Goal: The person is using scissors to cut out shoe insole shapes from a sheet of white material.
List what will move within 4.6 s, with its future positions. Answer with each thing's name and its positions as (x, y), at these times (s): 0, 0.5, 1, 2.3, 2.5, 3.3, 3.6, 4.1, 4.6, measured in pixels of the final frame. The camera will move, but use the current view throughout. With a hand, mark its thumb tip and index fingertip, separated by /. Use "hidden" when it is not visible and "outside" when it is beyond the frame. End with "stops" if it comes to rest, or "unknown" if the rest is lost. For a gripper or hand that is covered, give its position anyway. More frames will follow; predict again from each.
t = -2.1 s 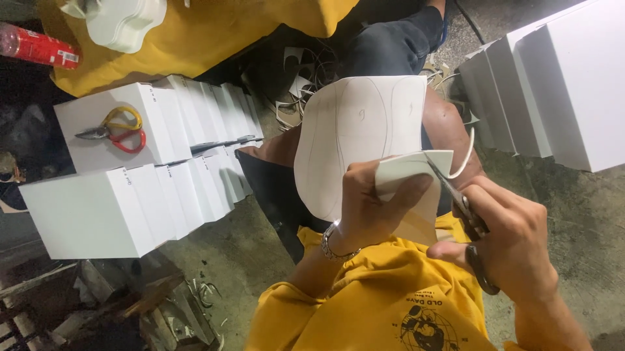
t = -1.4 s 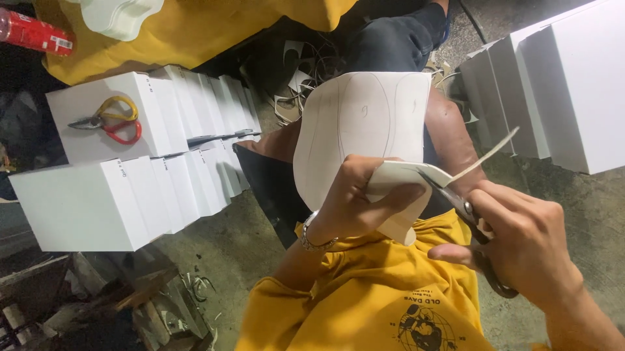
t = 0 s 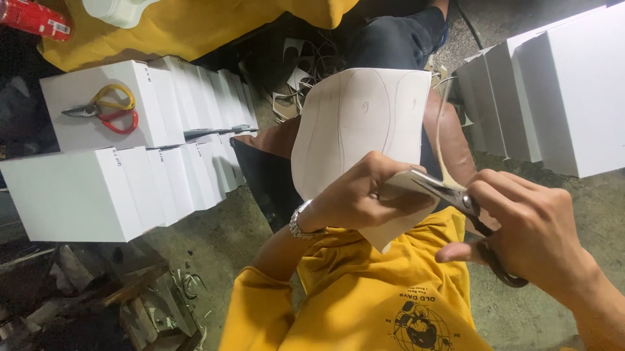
large black scissors: (466, 205) (469, 199) (451, 208) (458, 214) (458, 215) (469, 213) (457, 184) (428, 155) (423, 165)
white insole cutout: (398, 207) (362, 208) (353, 210) (342, 199) (327, 198) (337, 167) (365, 139) (366, 83) outside
left hand: (427, 212)/(426, 205) (345, 170)/(372, 172) (416, 202)/(417, 189) (377, 175)/(418, 198) (364, 167)/(419, 195) (394, 225)/(411, 213) (408, 210)/(396, 213) (375, 123)/(367, 88) outside
right hand: (433, 260)/(484, 213) (435, 251)/(476, 205) (415, 257)/(460, 219) (433, 271)/(465, 222) (436, 274)/(477, 230) (439, 260)/(487, 225) (423, 193)/(437, 183) (414, 148)/(408, 155) (410, 156)/(403, 167)

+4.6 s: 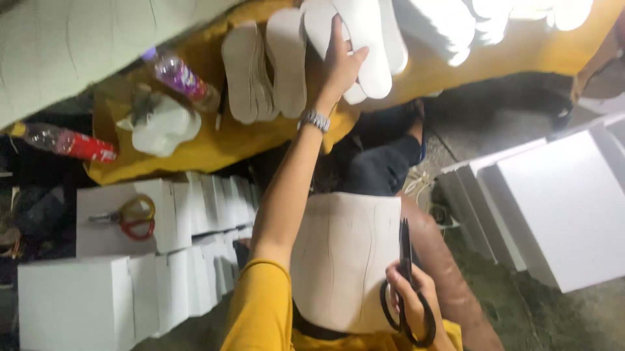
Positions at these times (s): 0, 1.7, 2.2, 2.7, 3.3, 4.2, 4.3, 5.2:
large black scissors: (405, 278) (411, 306) (409, 308) (406, 308) (400, 303) (399, 298) stops
white insole cutout: (365, 41) (335, 92) stops
right hand: (392, 269)/(387, 278) (396, 299)/(392, 306) (393, 302)/(391, 310) (392, 301)/(388, 309) (388, 299)/(383, 304) (387, 295)/(383, 302) (388, 295)/(383, 301) (393, 289)/(388, 297)

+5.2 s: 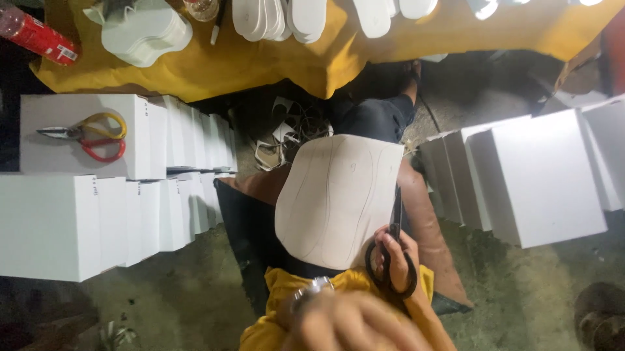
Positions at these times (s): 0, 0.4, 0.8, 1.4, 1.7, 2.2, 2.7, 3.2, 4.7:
large black scissors: (394, 239) (389, 240) (412, 215) (440, 173) (437, 183) (470, 202) (405, 281) (399, 276) (403, 254)
white sheet with traced outlines: (338, 200) (347, 201) (343, 202) (359, 175) (360, 185) (367, 169) (375, 153) (376, 160) (362, 180)
right hand: (385, 232)/(379, 240) (380, 236)/(373, 237) (398, 213)/(398, 206) (417, 171)/(422, 160) (420, 187)/(422, 181) (454, 196)/(445, 186) (394, 275)/(384, 269) (381, 273)/(386, 271) (383, 257)/(399, 267)

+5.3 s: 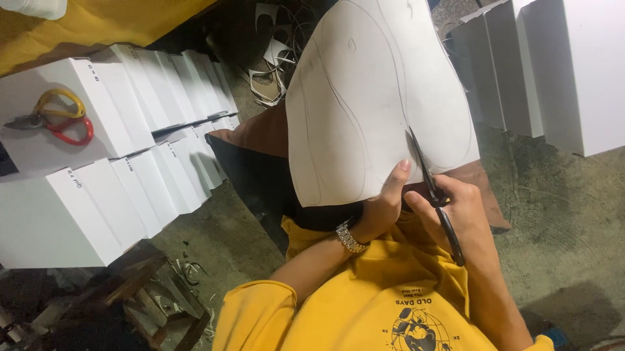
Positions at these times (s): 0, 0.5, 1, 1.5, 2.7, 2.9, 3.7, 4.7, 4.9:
large black scissors: (433, 193) (436, 194) (429, 187) (426, 183) (426, 171) (422, 172) (412, 157) (417, 142) (420, 140)
white sheet with traced outlines: (377, 105) (369, 105) (376, 100) (376, 103) (379, 95) (380, 89) (374, 85) (368, 88) (369, 90)
left hand: (403, 181)/(408, 169) (402, 177)/(406, 165) (400, 177)/(402, 164) (396, 175)/(397, 160) (415, 221)/(403, 222) (368, 188)/(372, 137) (375, 165)/(400, 128) (377, 168)/(404, 136) (378, 170)/(404, 140)
right hand: (410, 196)/(425, 207) (410, 192)/(421, 203) (404, 185)/(418, 201) (401, 180)/(416, 194) (402, 167)/(424, 187) (396, 168)/(419, 185) (387, 147)/(403, 167) (388, 138)/(410, 151) (391, 136)/(416, 149)

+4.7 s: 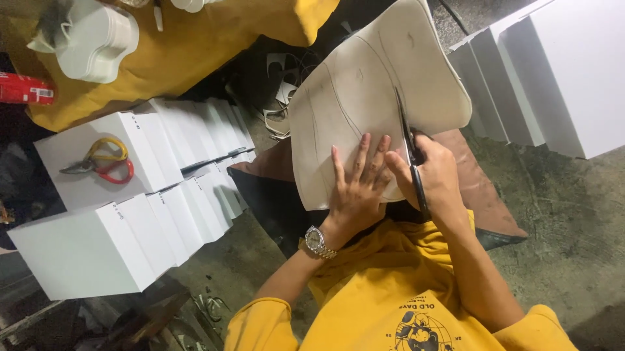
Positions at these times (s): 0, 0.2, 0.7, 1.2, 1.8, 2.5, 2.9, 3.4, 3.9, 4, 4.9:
large black scissors: (412, 154) (415, 153) (417, 140) (420, 137) (420, 132) (426, 112) (417, 97) (409, 87) (410, 91) (412, 91) (452, 114)
white sheet with traced outlines: (363, 112) (364, 114) (364, 115) (363, 114) (360, 112) (351, 119) (351, 116) (347, 119) (366, 149) stops
left hand: (380, 182)/(400, 151) (381, 184)/(401, 154) (381, 185)/(405, 160) (379, 187)/(406, 159) (381, 186)/(408, 158) (380, 185)/(411, 156) (382, 185)/(411, 158) (380, 184)/(408, 155) (405, 206)/(400, 155) (399, 151)/(391, 120) outside
right hand: (385, 153)/(408, 164) (388, 151)/(413, 162) (389, 141)/(417, 154) (397, 140)/(421, 149) (395, 133)/(419, 142) (393, 120)/(425, 123) (385, 103)/(418, 107) (375, 91)/(406, 97) (381, 98)/(409, 98) (381, 97)/(410, 96) (420, 117)/(442, 125)

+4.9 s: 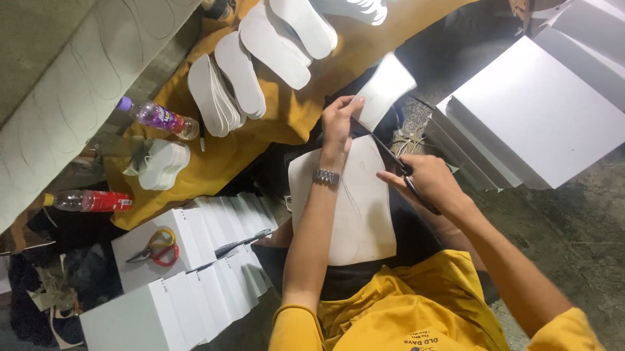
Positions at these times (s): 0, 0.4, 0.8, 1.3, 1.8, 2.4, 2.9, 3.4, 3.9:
large black scissors: (402, 171) (396, 165) (395, 156) (396, 148) (395, 149) (444, 199) (439, 254) (399, 246) (399, 247)
rough-cut white insole piece: (384, 92) (378, 104) (380, 105) (379, 103) (378, 103) (344, 90) (321, 156) (290, 178) (297, 182)
left hand: (366, 99)/(362, 98) (370, 103)/(366, 102) (372, 101)/(368, 100) (372, 99)/(370, 99) (369, 98)/(368, 98) (343, 129)/(332, 101) (335, 190)/(332, 168) (332, 215)/(320, 184) (330, 211)/(317, 181)
right hand: (378, 176)/(400, 179) (374, 174)/(397, 169) (374, 172)/(403, 163) (378, 169)/(407, 152) (376, 171)/(406, 153) (445, 189)/(423, 198) (452, 245)/(420, 252) (374, 254)/(387, 244) (382, 253)/(387, 245)

